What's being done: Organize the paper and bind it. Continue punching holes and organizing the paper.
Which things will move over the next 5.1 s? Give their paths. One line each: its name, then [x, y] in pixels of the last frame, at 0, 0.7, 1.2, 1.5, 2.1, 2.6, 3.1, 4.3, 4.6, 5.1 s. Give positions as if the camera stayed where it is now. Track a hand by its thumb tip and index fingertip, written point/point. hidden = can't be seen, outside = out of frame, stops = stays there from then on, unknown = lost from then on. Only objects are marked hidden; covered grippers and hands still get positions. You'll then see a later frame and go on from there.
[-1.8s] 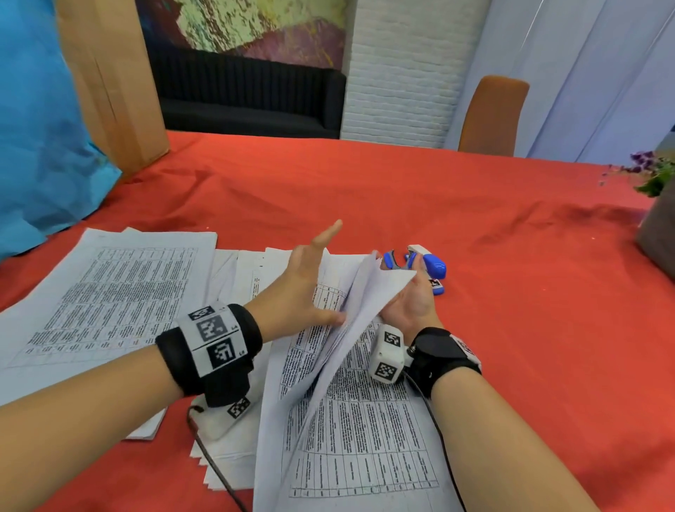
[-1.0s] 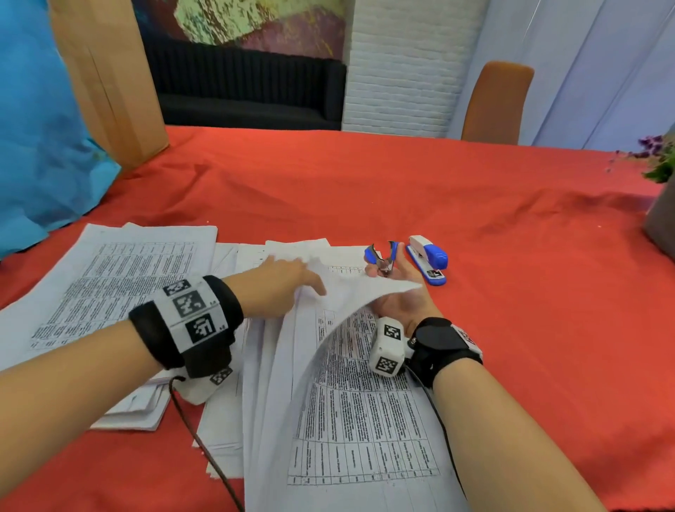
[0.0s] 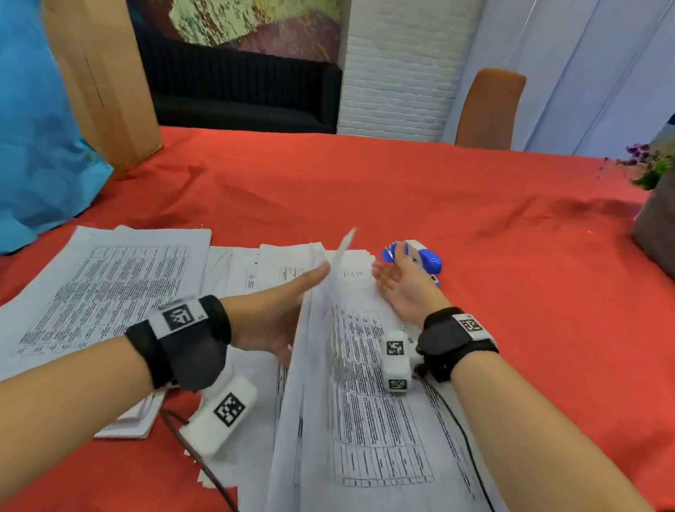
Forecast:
set of printed sheets: [308, 369] [343, 328] [353, 120] [348, 196] [345, 190] [341, 199] [312, 249] [324, 274] [231, 273] [98, 302]
blue and white stapler: [427, 261] [427, 261] [427, 261] [427, 261] [427, 261] [427, 261] [416, 257] [428, 94] [418, 239] [393, 253]
small blue staple remover: [392, 253] [410, 263] [431, 276] [452, 288] stops
left hand: [336, 270]/[361, 322] [284, 248]/[280, 248] [258, 79]/[265, 57] [276, 125]/[287, 118] [267, 97]/[274, 45] [265, 120]/[273, 131] [276, 158]/[273, 175] [324, 172]/[322, 193] [177, 194]/[185, 203] [218, 261]/[213, 243]
right hand: [397, 242]/[383, 255] [381, 253]/[379, 261] [404, 112]/[397, 111] [383, 154]/[383, 139] [427, 91]/[428, 56] [376, 164]/[378, 153] [416, 245]/[428, 252] [424, 61]/[408, 95] [407, 216]/[417, 224] [443, 258]/[448, 263]

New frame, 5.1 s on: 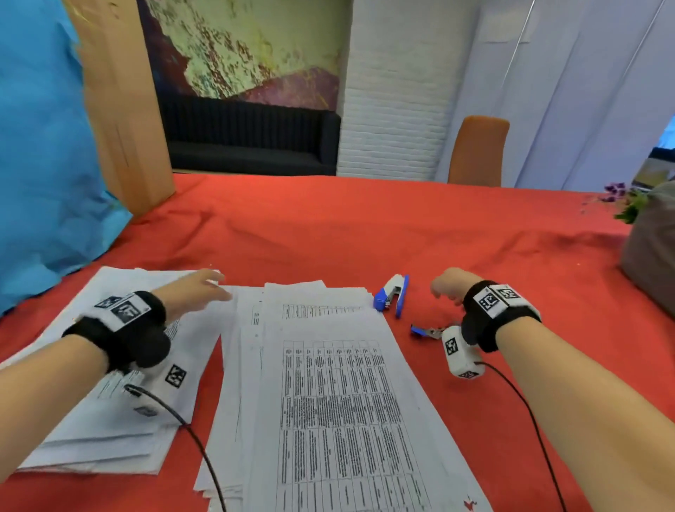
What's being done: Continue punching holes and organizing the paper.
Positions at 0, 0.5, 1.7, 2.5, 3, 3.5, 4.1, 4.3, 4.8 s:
small blue staple remover: [425, 333] [402, 325] [293, 300] [248, 315] [239, 323] [242, 328] [273, 308] [286, 304] [306, 289]
left hand: [228, 301]/[223, 283] [289, 334]/[281, 325] [283, 315]/[307, 314] [290, 323]/[300, 321] [292, 327]/[301, 325] [302, 335]/[297, 330] [306, 332]/[297, 329] [307, 332]/[298, 328] [297, 269]/[307, 272]
right hand: [437, 294]/[442, 298] [403, 326]/[425, 331] [319, 321]/[319, 292] [314, 334]/[312, 308] [313, 332]/[309, 310] [309, 331]/[308, 317] [312, 335]/[323, 322] [317, 330]/[325, 323] [322, 298]/[330, 295]

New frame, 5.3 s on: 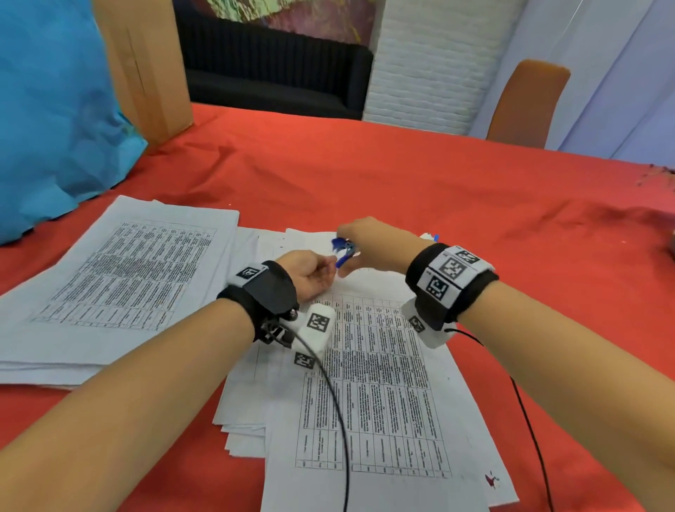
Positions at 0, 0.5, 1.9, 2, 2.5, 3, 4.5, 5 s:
small blue staple remover: [344, 250] [340, 276] [343, 251] [347, 247] [358, 274] [358, 278] [290, 246] [310, 267]
left hand: [326, 260]/[338, 262] [336, 291]/[329, 282] [344, 257]/[349, 250] [336, 261]/[347, 256] [354, 288]/[340, 279] [356, 289]/[339, 276] [295, 246]/[294, 244] [79, 424]/[27, 446]
right hand: [339, 272]/[348, 248] [344, 291]/[345, 273] [341, 268]/[346, 248] [344, 266]/[355, 246] [362, 290]/[363, 270] [362, 285]/[366, 274] [291, 258]/[302, 243] [335, 241]/[328, 261]

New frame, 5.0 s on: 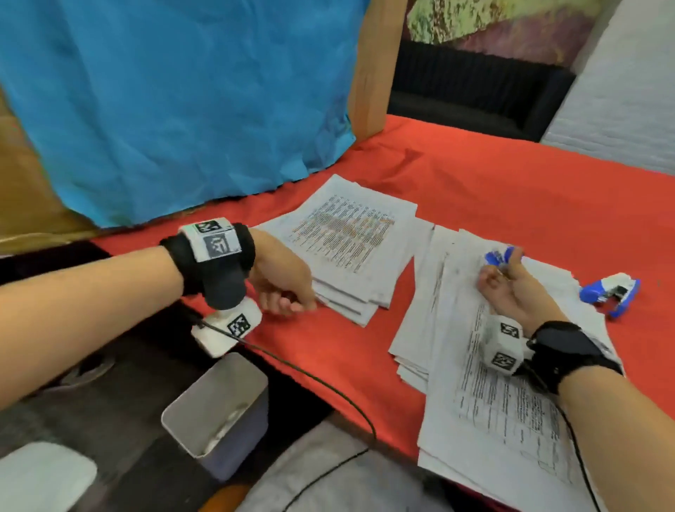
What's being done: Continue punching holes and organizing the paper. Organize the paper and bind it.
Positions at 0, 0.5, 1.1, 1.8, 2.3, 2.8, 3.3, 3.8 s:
set of printed sheets: [506, 380] [506, 380] [506, 380] [513, 373] [522, 271] [606, 183] [641, 158] [557, 256]
small blue staple remover: [499, 259] [487, 275] [630, 282] [649, 276] outside stops
left hand: [310, 311]/[294, 306] [222, 375]/[221, 369] [515, 266]/[494, 255] [482, 318]/[490, 314] [492, 213]/[496, 208] [565, 108]/[557, 96] [570, 77]/[581, 66] [482, 169]/[489, 176]
right hand: [518, 247]/[503, 264] [540, 241]/[522, 264] [625, 280]/[585, 292] [596, 279]/[578, 293] [656, 266]/[649, 269] outside outside outside

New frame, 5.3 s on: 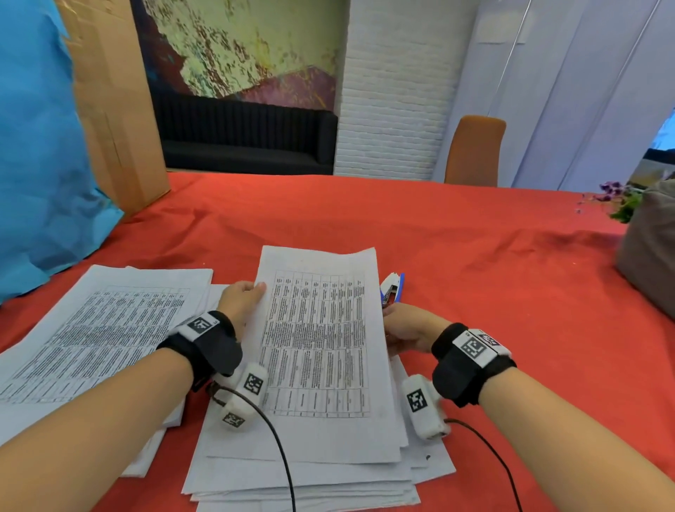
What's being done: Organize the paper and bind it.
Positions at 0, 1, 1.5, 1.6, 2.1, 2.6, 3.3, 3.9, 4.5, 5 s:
set of printed sheets: [314, 343] [337, 190] [333, 218] [330, 231] [330, 231] [327, 233] [290, 343] [309, 339] [315, 348] [315, 349]
blue and white stapler: [392, 289] [392, 289] [392, 289] [392, 289] [392, 289] [392, 289] [408, 253] [381, 181] [364, 184] [362, 187]
left hand: [262, 279]/[262, 291] [269, 126]/[268, 111] [275, 170]/[270, 142] [272, 174]/[262, 119] [275, 151]/[263, 119] [262, 171]/[268, 172] [284, 256]/[290, 263] [306, 243]/[303, 249] [326, 242]/[323, 257] [324, 241]/[323, 253]
right hand: [364, 328]/[360, 336] [392, 165]/[398, 151] [370, 190]/[386, 174] [381, 179]/[415, 149] [401, 154]/[411, 136] [373, 249]/[357, 236] [408, 242]/[413, 244] [365, 182]/[377, 177] [355, 171]/[354, 201] [352, 173]/[356, 202]

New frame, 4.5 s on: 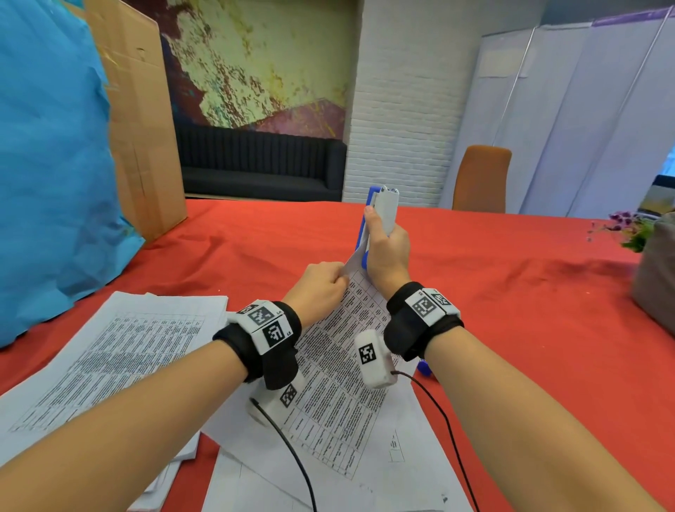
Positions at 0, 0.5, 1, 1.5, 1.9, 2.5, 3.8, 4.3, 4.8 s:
set of printed sheets: [329, 380] [330, 381] [329, 380] [331, 395] [335, 407] [337, 414] [342, 419] [355, 424] [300, 363]
blue and white stapler: [379, 222] [377, 224] [377, 219] [382, 235] [333, 318] [360, 322] [357, 259] [358, 260] [398, 254]
left hand: [341, 274]/[338, 289] [338, 273]/[338, 285] [341, 274]/[350, 275] [306, 307]/[320, 306] [296, 337]/[309, 327] [295, 337]/[305, 337] [356, 299]/[341, 309] [351, 319]/[343, 304] [274, 290]/[282, 268]
right hand: [369, 207]/[368, 235] [366, 209]/[370, 236] [367, 198]/[373, 234] [374, 221]/[373, 227] [327, 319]/[334, 304] [352, 330]/[359, 321] [346, 241]/[355, 268] [348, 239]/[352, 264] [397, 233]/[394, 244]

